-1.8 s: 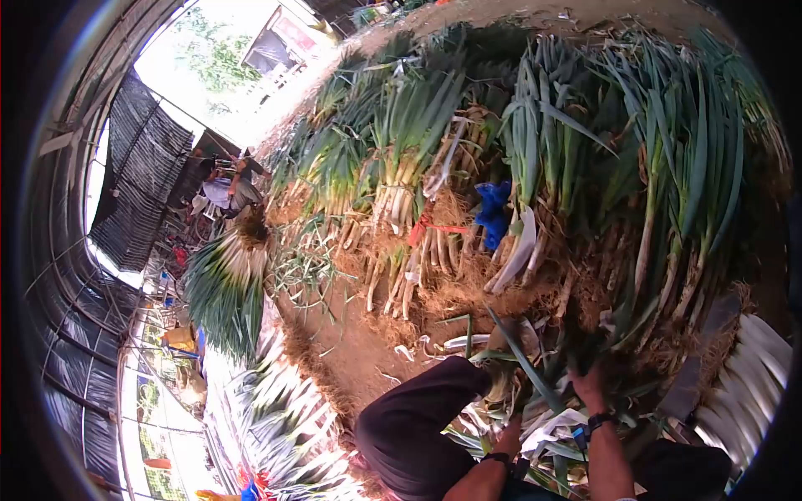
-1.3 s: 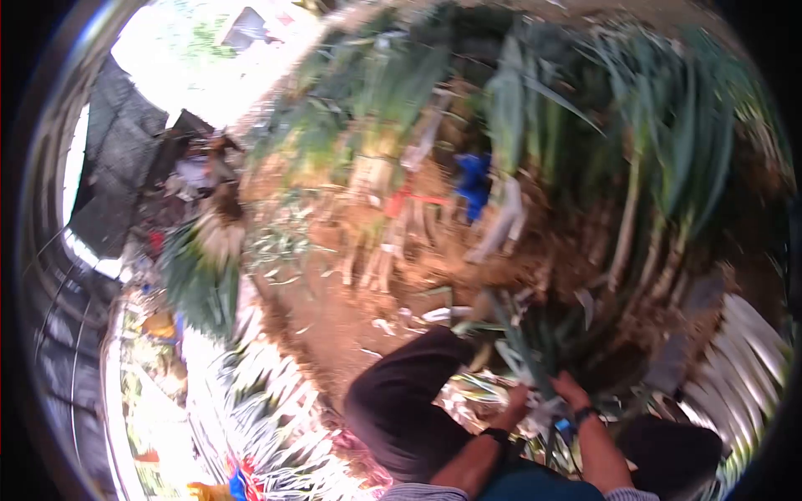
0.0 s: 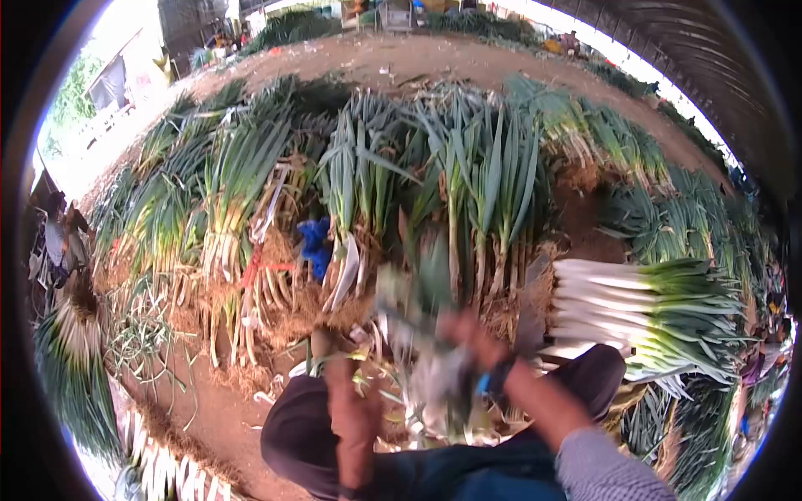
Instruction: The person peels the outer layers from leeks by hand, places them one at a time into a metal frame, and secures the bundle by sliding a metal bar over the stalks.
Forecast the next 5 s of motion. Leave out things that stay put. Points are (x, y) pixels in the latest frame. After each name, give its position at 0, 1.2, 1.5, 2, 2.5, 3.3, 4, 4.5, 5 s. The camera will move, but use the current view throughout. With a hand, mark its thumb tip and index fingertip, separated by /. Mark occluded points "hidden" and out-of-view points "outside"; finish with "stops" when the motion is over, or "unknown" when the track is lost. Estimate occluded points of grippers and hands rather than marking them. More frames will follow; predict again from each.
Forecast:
small bunch of leek leaf scraps: hidden (352, 353) (377, 374) (411, 318) (472, 366) (436, 262) hidden hidden hidden
left hand: (373, 382)/(345, 363) (367, 445)/(346, 438) (380, 424)/(378, 421) (369, 424)/(364, 421) (374, 426)/(368, 417) (352, 389)/(347, 385) (260, 391)/(252, 387) (489, 368)/(482, 355) (491, 340)/(491, 316)
right hand: (444, 313)/(445, 301) (363, 356)/(350, 328) (393, 373)/(385, 369) (421, 320)/(426, 314) (480, 369)/(483, 361) (455, 248)/(468, 234) (452, 378)/(456, 373) (480, 365)/(474, 339) (494, 359)/(477, 330)

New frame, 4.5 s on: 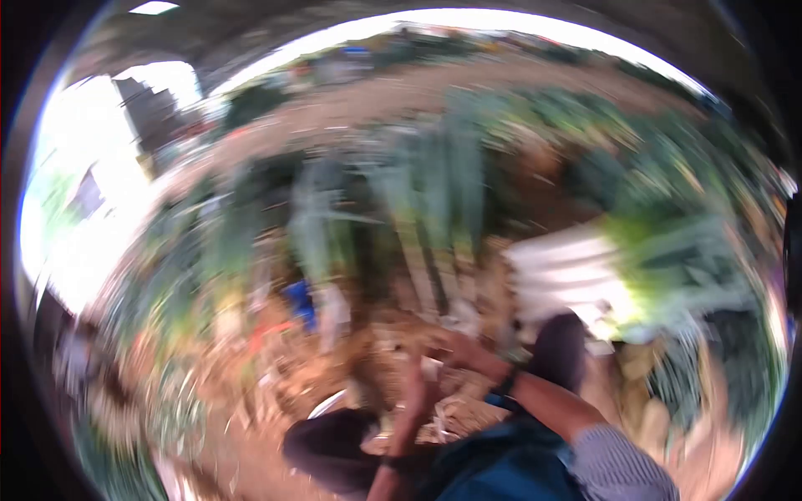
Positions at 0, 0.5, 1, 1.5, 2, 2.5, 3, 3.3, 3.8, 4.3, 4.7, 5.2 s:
long leek with green leaves: (407, 238) (407, 238) (407, 238) (407, 238) (407, 238) (407, 238) (407, 238) (407, 238) (407, 238) (404, 227) (406, 244) (430, 258)
left hand: (445, 363)/(439, 353) (437, 338)/(436, 318) (491, 354)/(482, 337) (442, 368)/(458, 356) (527, 362)/(516, 330) (468, 375)/(463, 345) (443, 372)/(434, 366) (468, 389)/(461, 380) (439, 318)/(436, 321) (415, 284)/(421, 291) (410, 314)/(433, 321) (425, 376)/(432, 379)
right hand: (432, 361)/(424, 341) (438, 352)/(423, 333) (446, 352)/(444, 349) (441, 386)/(433, 371) (462, 345)/(459, 348) (464, 350)/(460, 349) (475, 268)/(474, 269) (517, 211)/(508, 215) (511, 275)/(512, 267) (478, 317)/(475, 309) (442, 283)/(442, 306) (421, 239)/(415, 245)

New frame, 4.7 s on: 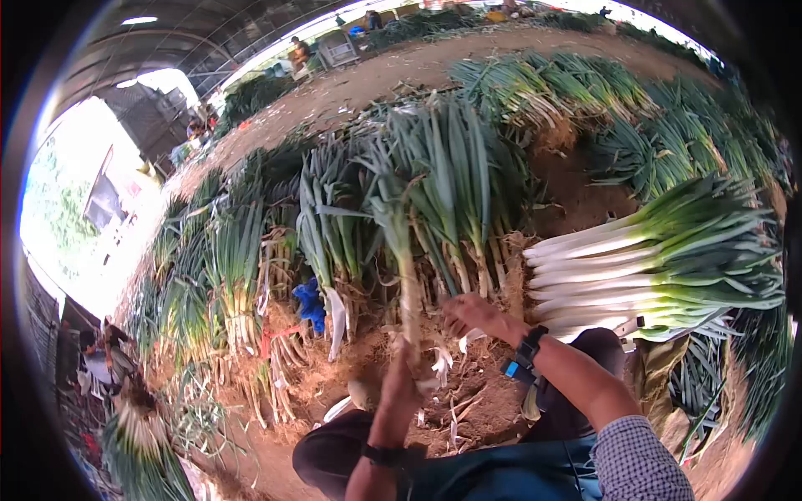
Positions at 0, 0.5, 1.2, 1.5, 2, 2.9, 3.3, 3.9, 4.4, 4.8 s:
long leek with green leaves: (402, 248) (416, 264) (462, 261) (448, 264) (467, 259) (435, 280) (447, 274) (452, 266) (440, 274) (453, 272)
left hand: (402, 340)/(430, 344) (425, 399)/(432, 401) (455, 409)/(446, 408) (442, 326)/(443, 324) (419, 323)/(430, 330) (440, 323)/(432, 318) (447, 321)/(443, 316) (440, 353)/(430, 352) (443, 344)/(458, 340) (446, 347)/(468, 344)
right hand: (442, 295)/(444, 319) (416, 244)/(410, 249) (451, 261)/(455, 253) (440, 283)/(449, 269) (458, 264)/(461, 262) (434, 287)/(450, 286) (447, 289)/(455, 288) (446, 278)/(453, 257) (451, 279)/(444, 272) (454, 291)/(448, 289)

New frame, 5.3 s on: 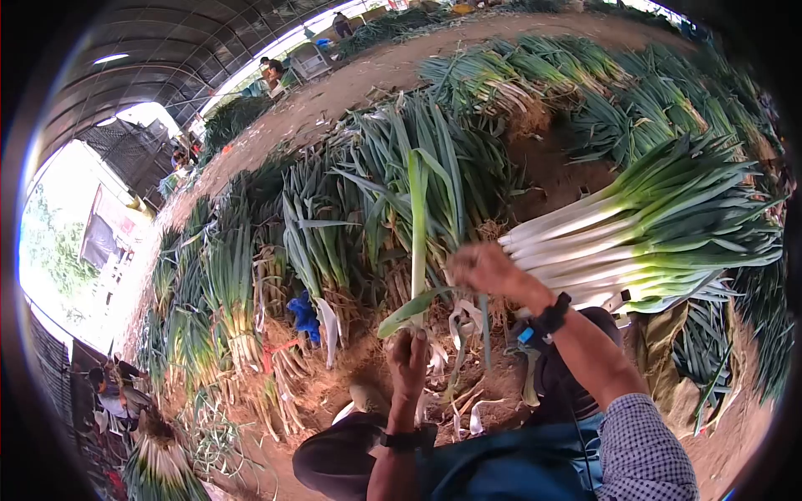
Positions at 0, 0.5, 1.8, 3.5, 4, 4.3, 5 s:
long leek with green leaves: (419, 244) (460, 242) (472, 201) (496, 225) (720, 154) (671, 262) (676, 270)
left hand: (419, 333)/(425, 342) (432, 338)/(411, 318) (464, 347)/(467, 338) (429, 405)/(437, 401) (541, 267)/(537, 249) (532, 297)/(529, 290) (536, 312)/(532, 299)
right hand: (449, 270)/(457, 280) (451, 260)/(442, 249) (472, 184)/(464, 200) (484, 209)/(478, 219) unknown

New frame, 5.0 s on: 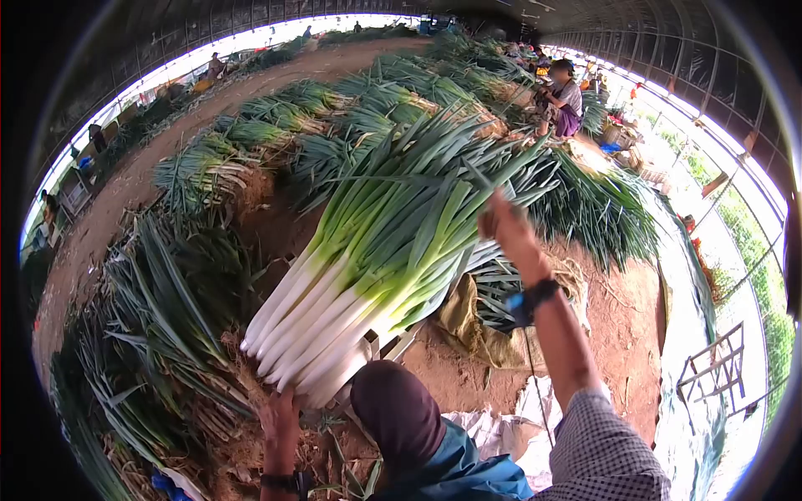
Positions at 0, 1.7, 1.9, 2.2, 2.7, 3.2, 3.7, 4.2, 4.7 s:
long leek with green leaves: (403, 286) (422, 266) (422, 266) (422, 266) (422, 266) (397, 285) (389, 282) (383, 290) (385, 289)
left hand: (303, 397)/(293, 388) (303, 385)/(297, 368) (301, 387)/(295, 370) (299, 398)/(294, 380) (297, 394)/(290, 381) stops
right hand: (504, 191)/(496, 206) (532, 169)/(535, 173) (571, 179)/(573, 192) (538, 228)/(543, 217) (436, 226)/(446, 202) (439, 234)/(443, 210) (436, 220)/(439, 204) stops

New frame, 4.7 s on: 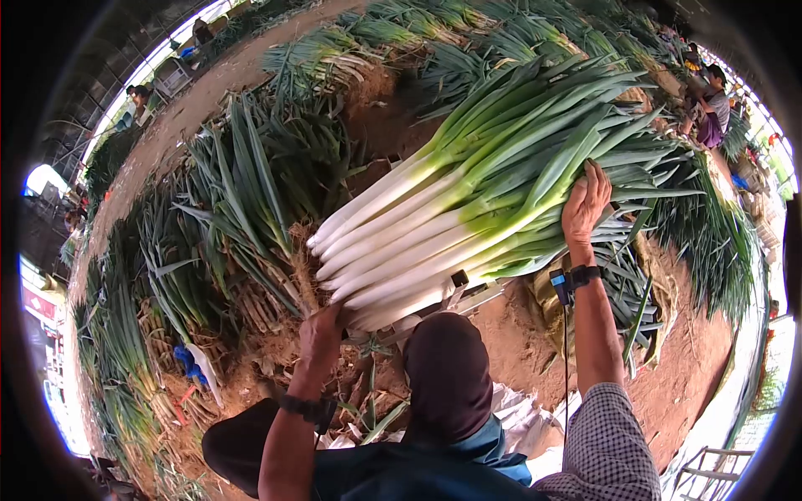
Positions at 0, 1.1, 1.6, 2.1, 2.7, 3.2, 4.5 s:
long leek with green leaves: (495, 234) (485, 243) (472, 251) stops
left hand: (349, 315)/(346, 307) (345, 320)/(342, 309) (340, 321)/(335, 316) (340, 319)/(332, 312) (361, 272)/(358, 269) (411, 225)/(408, 223) (316, 277)/(312, 275)
right hand: (583, 178)/(587, 160) (507, 210)/(504, 190) (461, 217)/(461, 211) (419, 236)/(420, 232) (465, 205)/(458, 181) (473, 207)/(468, 181) (473, 205)/(469, 182)

